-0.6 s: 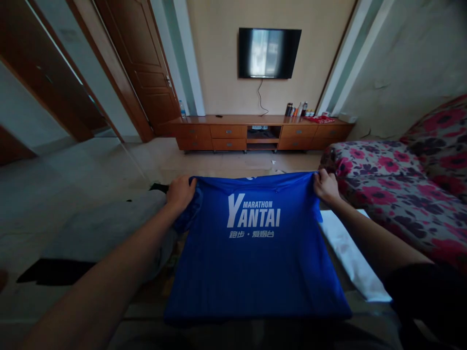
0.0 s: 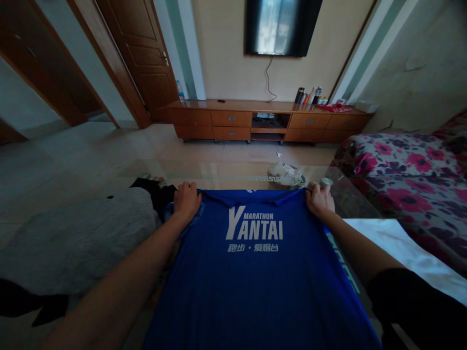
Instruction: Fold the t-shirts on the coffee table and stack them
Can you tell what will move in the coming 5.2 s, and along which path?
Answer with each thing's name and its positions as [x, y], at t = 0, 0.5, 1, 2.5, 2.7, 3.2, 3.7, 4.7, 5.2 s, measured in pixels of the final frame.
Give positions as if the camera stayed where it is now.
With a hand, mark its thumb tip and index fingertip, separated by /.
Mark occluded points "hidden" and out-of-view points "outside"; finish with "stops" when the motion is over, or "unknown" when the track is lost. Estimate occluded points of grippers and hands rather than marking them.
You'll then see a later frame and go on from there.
blue Yantai Marathon t-shirt: [257, 267] [256, 262] [255, 260] [257, 281] [254, 280] [252, 273] [250, 274] stops
left hand: [201, 193]/[197, 187] [224, 200]/[225, 189] [231, 198]/[228, 184] [173, 209]/[172, 198] [161, 217]/[162, 207] [174, 219]/[159, 216] [168, 211]/[167, 208] [159, 197]/[162, 197] [152, 197]/[156, 189]
right hand: [308, 191]/[314, 186] [280, 196]/[279, 185] [267, 195]/[270, 182] [287, 213]/[287, 206] [285, 236]/[284, 227] [278, 266]/[276, 258] [282, 271]/[276, 257] stops

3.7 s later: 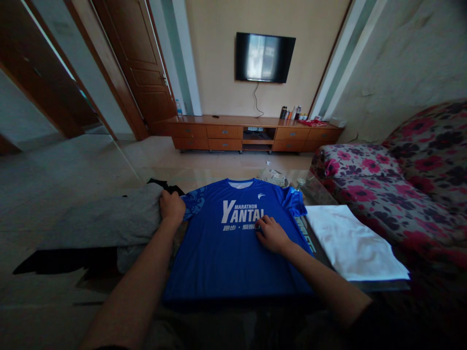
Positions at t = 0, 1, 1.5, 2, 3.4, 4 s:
left hand: [180, 198]/[178, 197] [174, 189]/[175, 190] [170, 188]/[171, 184] [178, 197]/[182, 186] [194, 227]/[196, 223] [187, 236]/[191, 227]

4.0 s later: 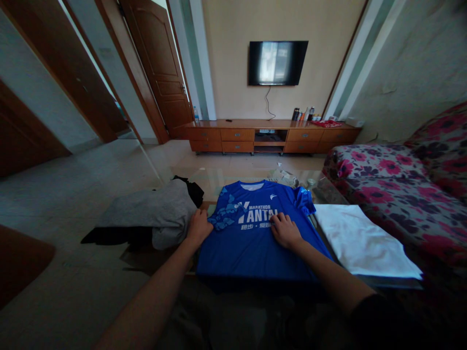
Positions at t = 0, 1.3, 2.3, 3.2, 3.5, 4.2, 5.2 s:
blue Yantai Marathon t-shirt: [255, 237] [249, 225] [252, 235] stops
left hand: [205, 222]/[209, 216] [217, 220]/[209, 207] [229, 217]/[225, 205] stops
right hand: [272, 226]/[272, 221] [215, 194]/[219, 188] [271, 199]/[277, 193] [315, 200]/[318, 200] [312, 203]/[313, 200] [277, 215]/[271, 214] [302, 220]/[298, 211]

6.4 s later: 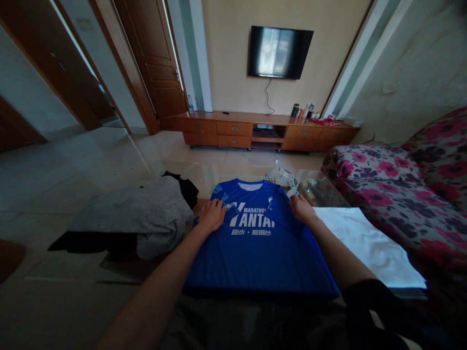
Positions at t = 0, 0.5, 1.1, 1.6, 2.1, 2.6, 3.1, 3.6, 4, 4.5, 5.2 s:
blue Yantai Marathon t-shirt: [255, 240] [251, 240] [250, 240] [250, 240] [252, 239] [251, 240] [252, 245] [252, 245] [252, 246] [254, 253] [254, 269]
left hand: [225, 207]/[224, 204] [225, 198]/[220, 188] [228, 197]/[221, 186] [228, 197]/[220, 186] [225, 198]/[224, 189] [223, 214]/[220, 201] [208, 212]/[210, 199] [183, 277]/[176, 293] [167, 326]/[176, 299] [178, 320]/[168, 325] [163, 334]/[155, 338]
right hand: [290, 202]/[291, 199] [271, 197]/[278, 189] [271, 197]/[279, 188] [274, 198]/[281, 189] [285, 194]/[287, 188] [282, 215]/[286, 202] [311, 204]/[309, 194] [338, 274]/[336, 282] outside/[334, 329] [345, 341]/[361, 347] [359, 333]/[360, 342]

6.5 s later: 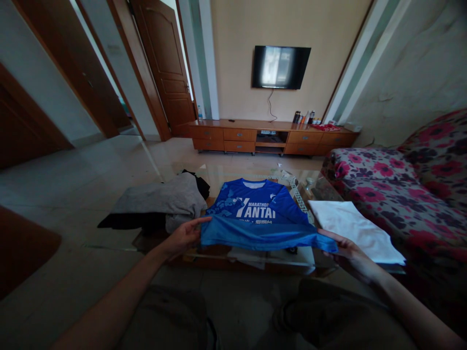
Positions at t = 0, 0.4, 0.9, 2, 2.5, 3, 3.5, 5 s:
blue Yantai Marathon t-shirt: [257, 220] [258, 217] [258, 217] [258, 219] [259, 230] [257, 242] [256, 227] [259, 216]
left hand: [204, 235]/[210, 219] [205, 232]/[208, 216] [203, 226]/[203, 225] [192, 211]/[192, 211] [161, 249]/[164, 253] [158, 263]/[160, 261] [209, 203]/[208, 206] [233, 210]/[231, 198]
right hand: [330, 249]/[320, 233] [330, 236]/[326, 241] [329, 233]/[323, 234] [337, 228]/[336, 234] [378, 255]/[376, 256] [366, 263]/[361, 259] [310, 210]/[311, 216] [289, 212]/[294, 203]

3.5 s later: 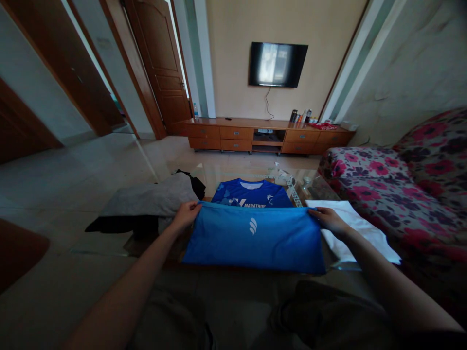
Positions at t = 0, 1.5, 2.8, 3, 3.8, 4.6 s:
blue Yantai Marathon t-shirt: [253, 229] [257, 217] stops
left hand: [204, 205]/[203, 208] [229, 211]/[228, 200] [253, 236]/[253, 219] [246, 235]/[242, 216] [225, 229]/[222, 212] [211, 206]/[208, 205]
right hand: [308, 211]/[308, 217] [286, 213]/[291, 203] [252, 232]/[256, 218] [260, 235]/[264, 219] [290, 231]/[292, 216] [302, 218]/[308, 209]

